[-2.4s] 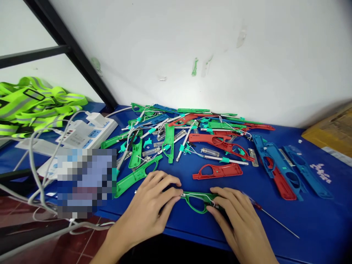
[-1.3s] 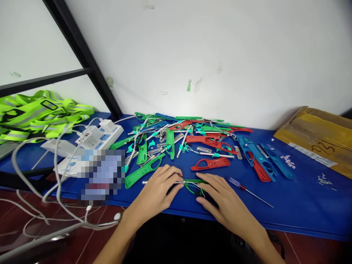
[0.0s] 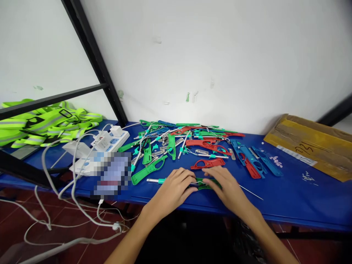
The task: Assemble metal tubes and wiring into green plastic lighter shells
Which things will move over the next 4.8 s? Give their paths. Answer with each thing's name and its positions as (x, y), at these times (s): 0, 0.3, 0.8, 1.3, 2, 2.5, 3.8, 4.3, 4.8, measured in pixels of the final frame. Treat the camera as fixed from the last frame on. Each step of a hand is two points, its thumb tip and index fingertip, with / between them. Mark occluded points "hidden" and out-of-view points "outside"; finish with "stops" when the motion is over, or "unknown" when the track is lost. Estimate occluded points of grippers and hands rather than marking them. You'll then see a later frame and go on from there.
metal tube with wiring: (164, 180) (164, 180) (164, 179) (180, 179) (180, 179) (164, 177) (184, 179) (181, 177) (180, 175)
teal plastic trigger: (185, 150) (185, 150) (185, 150) (185, 150) (190, 164) (196, 179) (189, 176) (189, 170) (186, 167)
left hand: (197, 189)/(196, 185) (197, 188)/(197, 184) (196, 188)/(197, 183) (188, 169)/(191, 167) (186, 145)/(184, 140) (195, 180)/(200, 179) (182, 182)/(187, 182) (180, 175)/(183, 174) (177, 174)/(186, 170)
right hand: (205, 177)/(201, 170) (203, 150)/(203, 152) (210, 160)/(207, 160) (212, 150)/(208, 150) (207, 161)/(202, 158) (208, 188)/(205, 187) (212, 182)/(206, 183) (215, 183)/(205, 183) (215, 184)/(205, 183)

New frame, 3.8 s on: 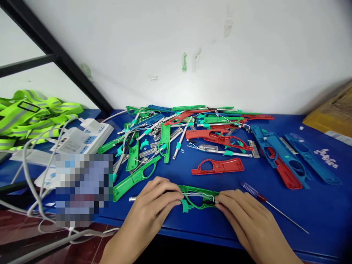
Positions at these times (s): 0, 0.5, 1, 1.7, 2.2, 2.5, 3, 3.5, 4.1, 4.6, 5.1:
metal tube with wiring: (181, 194) (178, 190) (177, 185) (176, 184) (175, 185) (178, 182) (180, 184) (181, 189) (180, 191) (184, 190) (158, 184)
teal plastic trigger: (185, 206) (184, 197) (190, 204) stops
left hand: (178, 200)/(185, 201) (176, 190)/(180, 188) (172, 187)/(185, 181) (162, 187)/(180, 182) (167, 190)/(185, 183) (170, 195)/(187, 184) (172, 190)/(183, 180) (166, 192)/(182, 187) (172, 196)/(182, 186) (182, 199)/(190, 189) (200, 190)/(204, 189)

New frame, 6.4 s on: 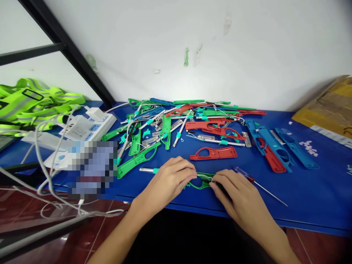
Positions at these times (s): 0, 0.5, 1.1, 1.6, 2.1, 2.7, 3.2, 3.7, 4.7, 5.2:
metal tube with wiring: (156, 171) (156, 170) (158, 168) (157, 168) (157, 169) (179, 171) (182, 170) (184, 170) (163, 165) (156, 166)
teal plastic trigger: (188, 185) (188, 185) (188, 185) (188, 185) (188, 185) (184, 188) (197, 179) (197, 182) (196, 177) (197, 177)
left hand: (196, 176)/(199, 178) (198, 175)/(196, 177) (201, 175)/(200, 174) (201, 173)/(200, 172) (197, 175)/(200, 177) (180, 196)/(185, 186) (196, 184)/(199, 175) (195, 185)/(199, 177) (194, 177)/(197, 174) (192, 171)/(194, 174)
right hand: (213, 183)/(211, 183) (211, 184)/(211, 184) (212, 185)/(211, 184) (212, 184)/(211, 184) (212, 184)/(211, 184) (211, 185)/(211, 184) (216, 182)/(212, 182) (218, 180)/(215, 180) stops

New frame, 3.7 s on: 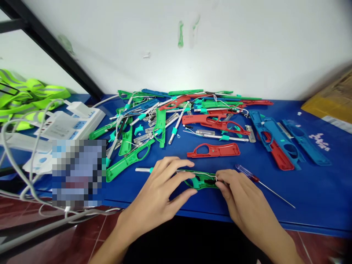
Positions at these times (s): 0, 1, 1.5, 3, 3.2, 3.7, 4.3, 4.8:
metal tube with wiring: (180, 171) (156, 167) (148, 168) (177, 169) stops
left hand: (193, 188)/(197, 179) (191, 179)/(195, 176) (190, 172)/(191, 174) (191, 186)/(193, 173) stops
right hand: (218, 183)/(215, 182) (220, 183)/(215, 181) (220, 182)/(215, 180) (212, 186)/(212, 180) (215, 184)/(210, 179) (215, 188)/(206, 181) (216, 182)/(210, 176) (214, 182)/(207, 177)

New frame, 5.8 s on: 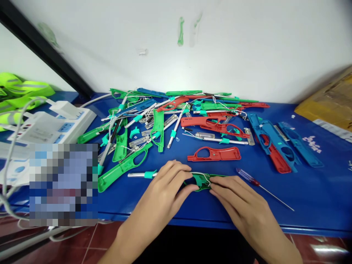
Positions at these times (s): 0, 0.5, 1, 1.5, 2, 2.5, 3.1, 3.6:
metal tube with wiring: (154, 175) (146, 175) (179, 176) (172, 177) (178, 177) stops
left hand: (196, 187)/(195, 180) (191, 193)/(191, 168) (177, 179)/(182, 178) (179, 178)/(181, 174) (177, 179)/(181, 180) (177, 179)/(180, 181) (180, 185)/(193, 182) (176, 185)/(193, 180)
right hand: (220, 192)/(207, 189) (224, 193)/(204, 180) (220, 195)/(204, 182) (223, 198)/(203, 185) (224, 195)/(204, 182) (209, 197)/(199, 177) (213, 194)/(204, 180) (214, 191)/(207, 183)

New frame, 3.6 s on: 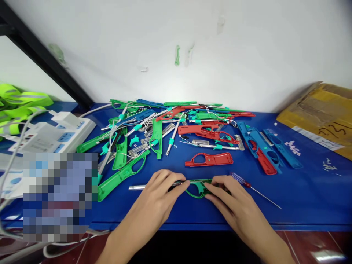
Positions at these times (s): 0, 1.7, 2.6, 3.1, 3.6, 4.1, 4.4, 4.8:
green lighter shell half: (206, 187) (209, 186) (208, 187) (208, 186) (208, 185) (209, 187) (213, 191) (214, 191)
metal tube with wiring: (177, 184) (142, 185) (142, 185) (142, 185) (142, 185) (140, 186) (143, 191) (150, 189)
clear lighter fuel tank: (240, 142) (240, 142) (240, 142) (240, 142) (240, 142) (244, 149) (231, 167) (188, 202)
left hand: (175, 190)/(191, 184) (186, 192)/(190, 181) (186, 193)/(190, 180) (185, 192)/(190, 180) (186, 193)/(189, 179) (184, 191)/(188, 178) (193, 199)/(198, 182) (193, 206)/(205, 198)

